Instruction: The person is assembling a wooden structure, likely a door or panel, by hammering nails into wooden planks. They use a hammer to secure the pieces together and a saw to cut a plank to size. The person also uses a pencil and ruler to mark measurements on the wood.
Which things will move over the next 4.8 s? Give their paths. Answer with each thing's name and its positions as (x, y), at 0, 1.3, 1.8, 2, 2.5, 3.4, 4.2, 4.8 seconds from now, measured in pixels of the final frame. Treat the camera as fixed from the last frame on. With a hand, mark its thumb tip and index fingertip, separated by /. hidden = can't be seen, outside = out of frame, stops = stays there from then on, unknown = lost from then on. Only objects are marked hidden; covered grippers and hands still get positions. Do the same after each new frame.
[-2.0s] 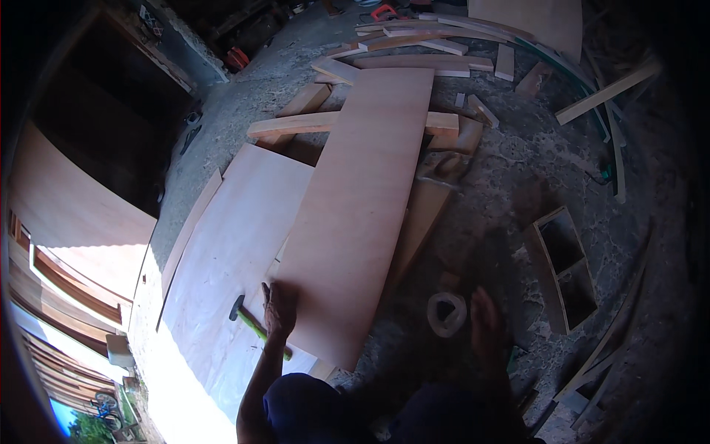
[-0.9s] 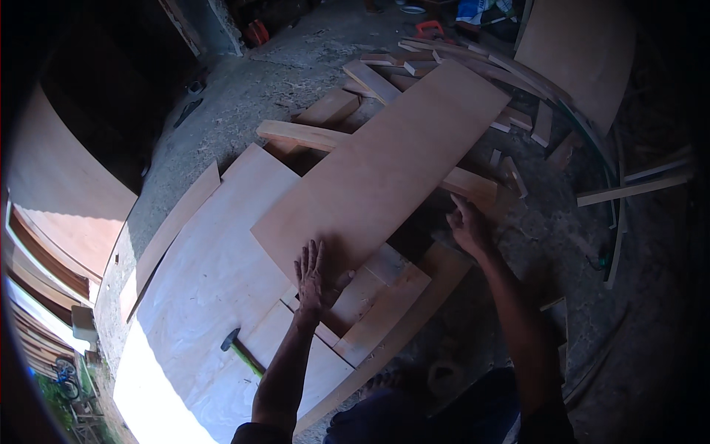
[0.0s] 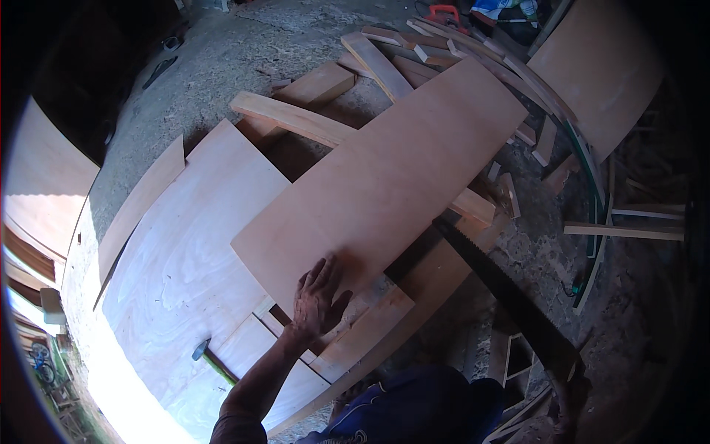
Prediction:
long plywood board: (380, 186) (397, 180) stops
hand saw: (516, 302) (376, 236) (372, 237) (371, 236) (370, 235) (374, 239) (346, 210) (360, 225)
left hand: (342, 288)/(337, 258) (307, 181)/(271, 178) (306, 183)/(270, 181) stops
right hand: (554, 387)/(563, 371) (429, 315)/(437, 286) (432, 308)/(435, 279) (431, 307)/(433, 279) (431, 304)/(431, 276) (428, 306)/(430, 279) (399, 273)/(399, 246) (423, 296)/(422, 270)

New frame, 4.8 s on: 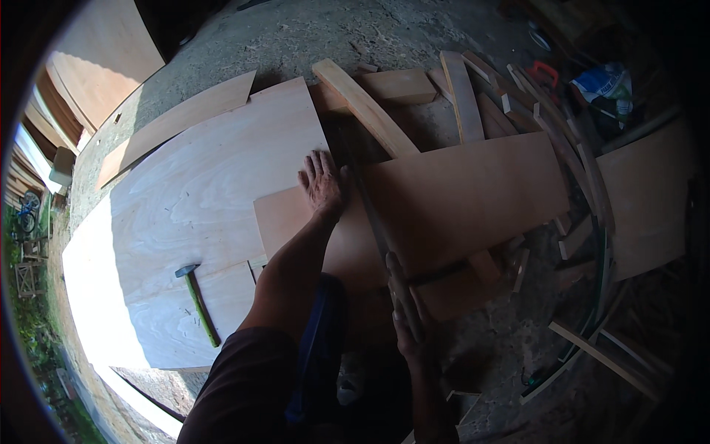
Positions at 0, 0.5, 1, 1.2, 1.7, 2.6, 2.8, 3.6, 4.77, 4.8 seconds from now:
hand saw: (380, 233) (386, 248) (393, 275) (396, 292) (394, 287) (404, 314) (393, 270) (398, 303) (404, 311) (406, 315)
right hand: (402, 321)/(412, 299) (402, 331)/(414, 310) (410, 350)/(417, 331) (410, 364)/(423, 345) (413, 364)/(424, 346) (411, 389)/(423, 376) (405, 354)/(417, 332) (409, 374)/(418, 355) stops

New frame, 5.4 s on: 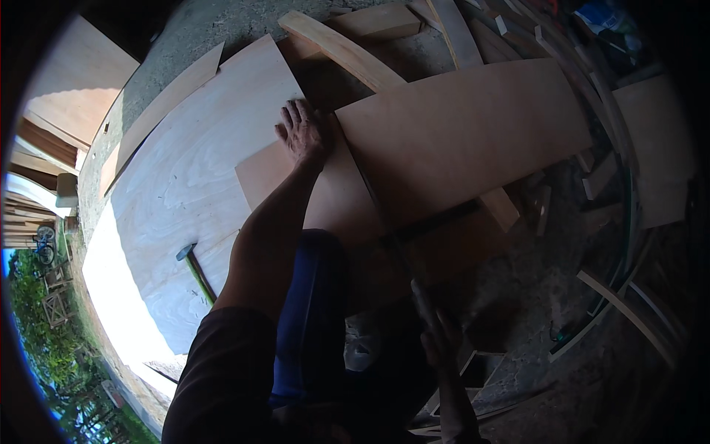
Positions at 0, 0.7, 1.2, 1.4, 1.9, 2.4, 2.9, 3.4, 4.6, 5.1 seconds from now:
long plywood board: (466, 135) (466, 135) (466, 135) (466, 135) (487, 121) (593, 159) (541, 184) stops
square plywood piece: (322, 194) (322, 194) (317, 174) (310, 174) (311, 189) (322, 191) (449, 151) (469, 273) (331, 244) (311, 246)
hand saw: (402, 253) (454, 243) (535, 278) (528, 264) stops
left hand: (316, 112)/(294, 99) (322, 112)/(301, 99) (305, 197)/(281, 161) (309, 201)/(286, 163) (310, 202)/(289, 164) (292, 202)/(277, 168) (230, 277)/(213, 262) (256, 267)/(240, 250) (265, 271)/(247, 250) (285, 278)/(261, 247)
right hand: (418, 336)/(436, 309) (435, 368)/(447, 361) (475, 301)/(488, 288) (468, 290)/(482, 275) (421, 199)/(420, 199) (395, 181)/(413, 166) (438, 222)/(437, 214) (376, 304)/(392, 290) (405, 228)/(414, 201) (390, 196)/(389, 175)

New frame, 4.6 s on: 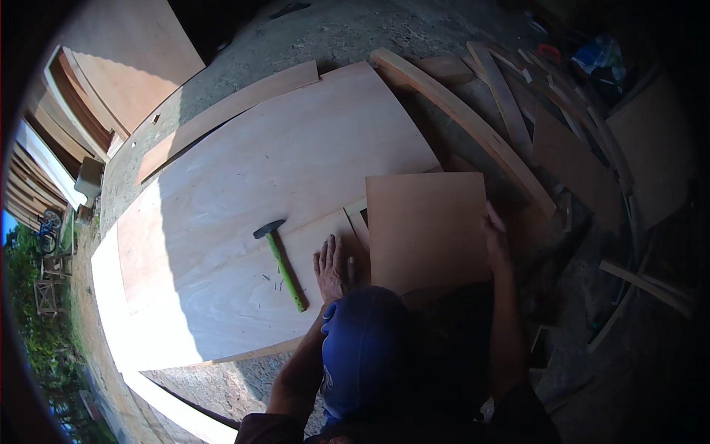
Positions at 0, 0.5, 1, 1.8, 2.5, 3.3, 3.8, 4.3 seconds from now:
square plywood piece: (427, 231) (414, 229) (409, 229) (414, 228) stops
green-handled hammer: (283, 264) (283, 264) (283, 264) (283, 264) (284, 259) (309, 229) (393, 220) (380, 217)
small nail: hidden hidden hidden hidden (272, 263) (293, 234) (340, 205) (345, 209)
left hand: (354, 260)/(338, 238) (380, 263)/(358, 233) (393, 286)/(386, 250) (348, 274)/(340, 254) (282, 269)/(280, 268) (292, 240)/(292, 233) (340, 211)/(341, 206) (346, 214)/(343, 194)
right hand: (483, 219)/(485, 202) (464, 201)/(461, 186) (458, 202)/(459, 189) (433, 202)/(442, 185) (299, 292)/(293, 270) (329, 252)/(325, 222) (404, 256)/(407, 232) (388, 248)/(390, 221)

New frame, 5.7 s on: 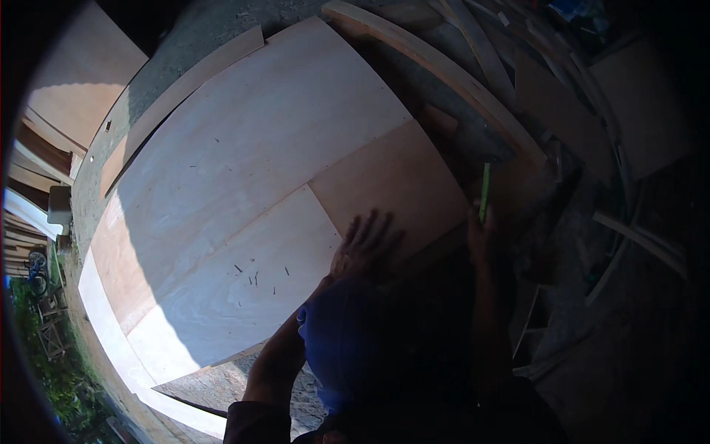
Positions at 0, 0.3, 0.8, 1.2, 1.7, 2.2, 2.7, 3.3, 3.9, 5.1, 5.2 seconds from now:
green-handled hammer: (486, 189) (484, 202) (425, 294) (405, 303) (455, 250) (447, 185) (468, 177) (430, 155) (327, 186) (322, 189) (328, 184)
left hand: (399, 269)/(401, 231) (396, 267)/(398, 233) (390, 266)/(394, 233) (390, 265)/(395, 232) (391, 266)/(394, 224) (394, 266)/(391, 226) (390, 269)/(389, 226) (395, 266)/(391, 224) (386, 264)/(391, 238) (385, 260)/(387, 231) (385, 259)/(387, 230)
right hand: (467, 208)/(472, 204) (471, 219)/(469, 216) (420, 287)/(411, 294) (405, 287)/(397, 295) (446, 274)/(438, 264) (451, 207)/(448, 186) (474, 181)/(467, 167) (435, 187)/(439, 155) (356, 216)/(342, 186) (363, 213)/(342, 187) (361, 210)/(342, 182)

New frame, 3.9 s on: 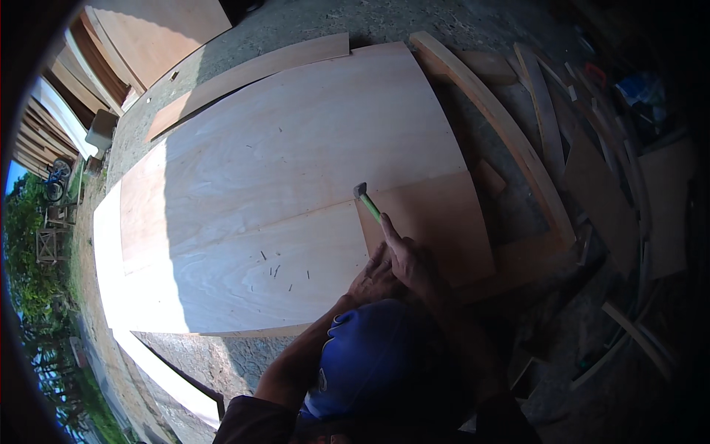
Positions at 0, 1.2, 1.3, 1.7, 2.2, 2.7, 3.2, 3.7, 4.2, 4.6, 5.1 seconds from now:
green-handled hammer: (374, 210) (368, 211) (375, 208) (423, 230) (425, 233) (422, 222) (430, 241) (405, 310) (402, 311) (396, 315) (403, 317)
small nail: (308, 274) (308, 274) (308, 274) (308, 274) (295, 260) (317, 251) (375, 286) (379, 290) (380, 288) hidden hidden
left hand: (403, 298)/(415, 276) (403, 293)/(413, 268) (403, 293)/(413, 267) (373, 294)/(377, 277) (301, 266)/(298, 263) (309, 259)/(316, 253) (376, 294)/(378, 287) (380, 295)/(380, 288) (380, 291)/(378, 282) (372, 287)/(377, 266) (369, 289)/(377, 270)
right hand: (391, 246)/(387, 215) (398, 245)/(387, 215) (397, 242)/(389, 211) (426, 257)/(428, 231) (432, 260)/(435, 235) (424, 251)/(428, 227) (437, 271)/(444, 246) (409, 345)/(416, 322) (409, 346)/(414, 322) (407, 346)/(412, 323) (407, 347)/(408, 327)

